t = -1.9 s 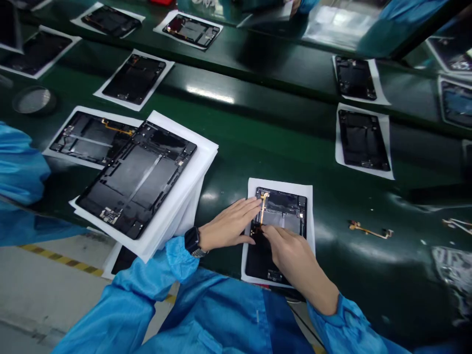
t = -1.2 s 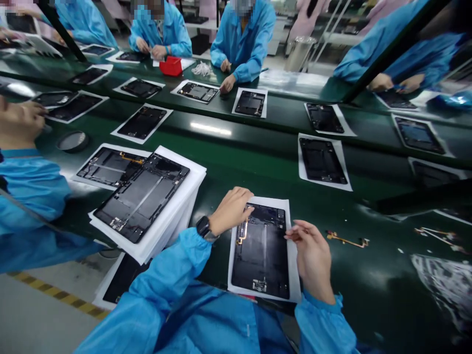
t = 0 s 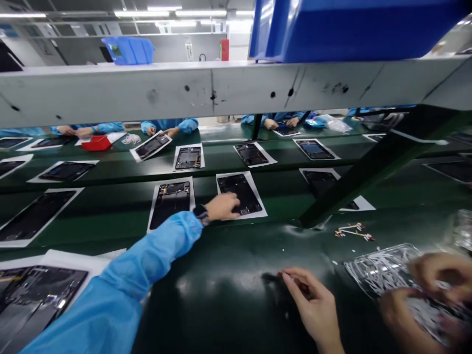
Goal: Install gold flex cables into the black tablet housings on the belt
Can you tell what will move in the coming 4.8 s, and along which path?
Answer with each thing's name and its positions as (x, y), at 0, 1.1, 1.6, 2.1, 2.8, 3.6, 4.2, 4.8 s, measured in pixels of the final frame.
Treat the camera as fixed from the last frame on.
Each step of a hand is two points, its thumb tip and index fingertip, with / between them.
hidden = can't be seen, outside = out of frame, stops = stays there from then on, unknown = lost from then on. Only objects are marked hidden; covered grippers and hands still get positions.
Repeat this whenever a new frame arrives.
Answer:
black tablet housing on white sheet: (240, 194) (233, 315) (232, 321) stops
gold flex cable: (301, 287) hidden (210, 321) (207, 279) (208, 279) (206, 284) stops
left hand: (233, 212)/(233, 204) outside (209, 341)/(211, 308) (199, 312)/(205, 303) (203, 308)/(207, 305) (200, 311)/(206, 305) (206, 314)/(210, 310) (206, 315)/(212, 308)

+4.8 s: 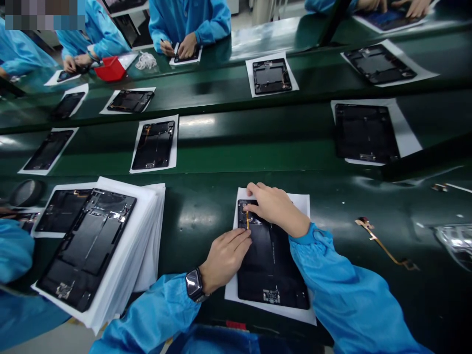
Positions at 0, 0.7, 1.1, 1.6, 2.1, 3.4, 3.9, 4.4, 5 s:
black tablet housing on white sheet: (271, 255) (271, 255) (271, 255) (271, 255) (271, 255) (271, 255) (271, 255) (271, 255) (245, 197)
gold flex cable: (248, 222) (247, 222) (248, 220) (249, 218) (250, 223) (252, 223) (251, 222) (250, 223) (176, 135)
gold flex cable: (385, 247) (385, 247) (385, 247) (385, 247) (385, 247) (385, 247) (385, 247) (385, 247) (391, 239)
left hand: (246, 246)/(253, 242) (247, 246)/(252, 242) (251, 249)/(252, 239) (244, 258)/(249, 243) (236, 256)/(245, 237) (236, 255)/(243, 238) (238, 260)/(244, 237) (243, 237)/(247, 221) (237, 161)/(234, 160)
right hand: (247, 206)/(251, 196) (247, 207)/(251, 196) (254, 201)/(251, 199) (261, 223)/(263, 226) (256, 250)/(253, 248) (242, 250)/(242, 251) (245, 248)/(246, 249) (265, 237)/(262, 235) (362, 219)/(361, 220)

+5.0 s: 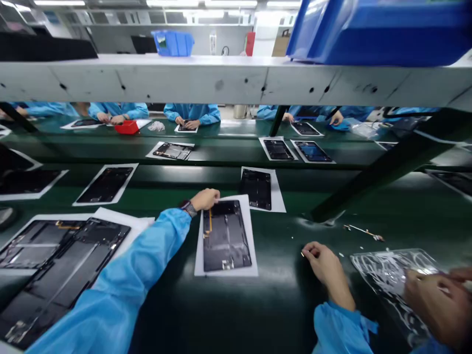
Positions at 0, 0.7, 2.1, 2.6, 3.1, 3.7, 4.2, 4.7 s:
black tablet housing on white sheet: (225, 236) (157, 189) stops
black tablet housing on white sheet: (256, 189) (253, 186) (230, 300) (237, 289) (244, 291) stops
gold flex cable: (321, 264) (320, 253) hidden (267, 352) (239, 274) (221, 256) stops
left hand: (219, 202)/(217, 202) (243, 204)/(244, 198) (234, 256)/(233, 254) (236, 236)/(235, 240) (244, 301)/(244, 264) (214, 276)/(218, 274) (220, 272)/(224, 270) (220, 272)/(223, 270)
right hand: (306, 250)/(306, 252) (301, 241)/(302, 243) (293, 349)/(292, 344) outside (244, 270)/(245, 271) (223, 243)/(223, 246) (221, 243)/(223, 240) (221, 245)/(223, 238)

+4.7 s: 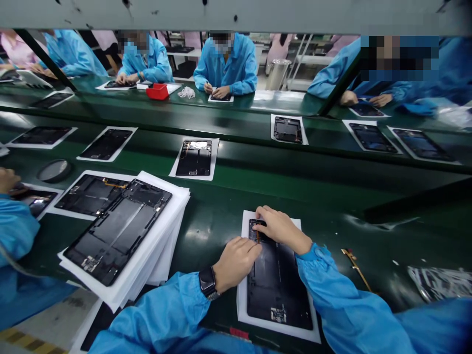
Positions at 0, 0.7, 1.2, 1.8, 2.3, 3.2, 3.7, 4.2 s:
gold flex cable: (257, 236) (269, 228) (278, 224) (280, 224) (271, 232) (245, 237) (237, 236) (238, 233)
left hand: (259, 251)/(261, 249) (260, 258)/(261, 255) (261, 258)/(263, 255) (265, 265)/(263, 255) (257, 266)/(261, 256) (249, 264)/(256, 251) (247, 268)/(256, 246) (248, 268)/(257, 244)
right hand: (256, 225)/(259, 219) (258, 225)/(262, 216) (258, 224)/(262, 215) (264, 219)/(264, 214) (271, 227)/(271, 230) (261, 261)/(255, 264) (261, 264)/(256, 259) (256, 261)/(250, 261)

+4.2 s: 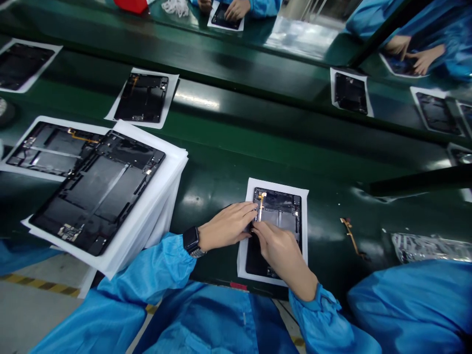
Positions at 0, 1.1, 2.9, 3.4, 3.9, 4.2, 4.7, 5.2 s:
black tablet housing on white sheet: (98, 192) (98, 192) (98, 192) (98, 192) (118, 203) (113, 205) hidden hidden
gold flex cable: (260, 207) (258, 208) (265, 99) stops
gold flex cable: (353, 238) (353, 238) hidden (249, 209) (245, 208) (239, 209) (237, 215) (277, 205)
left hand: (250, 236)/(262, 214) (248, 236)/(261, 216) (159, 148)/(160, 142) unknown

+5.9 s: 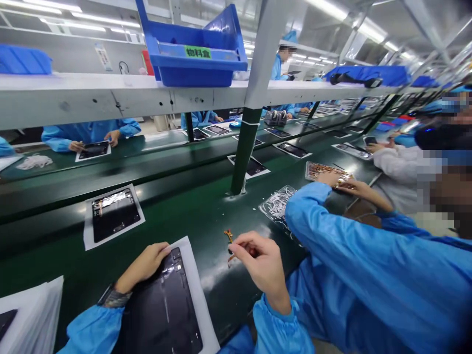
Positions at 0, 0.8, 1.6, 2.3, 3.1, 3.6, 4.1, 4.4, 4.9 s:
black tablet housing on white sheet: (162, 310) (163, 308) (169, 317) stops
gold flex cable: (232, 258) (136, 306) (156, 266) (146, 280) (139, 292) (142, 289) (143, 288) (142, 288) (139, 283)
left hand: (174, 247)/(167, 259) (151, 254)/(156, 257) (144, 292)/(153, 275) (142, 305)/(151, 296) (132, 311)/(141, 307) (136, 317)/(145, 308) (138, 318)/(147, 309) (139, 317)/(147, 309) (139, 317)/(145, 302)
right hand: (231, 245)/(233, 249) (148, 286)/(137, 282) (161, 250)/(159, 252) (149, 267)/(147, 269) (144, 278)/(144, 269) (144, 273)/(146, 265) (146, 272)/(150, 264) (146, 272)/(150, 264) (152, 257)/(147, 260)

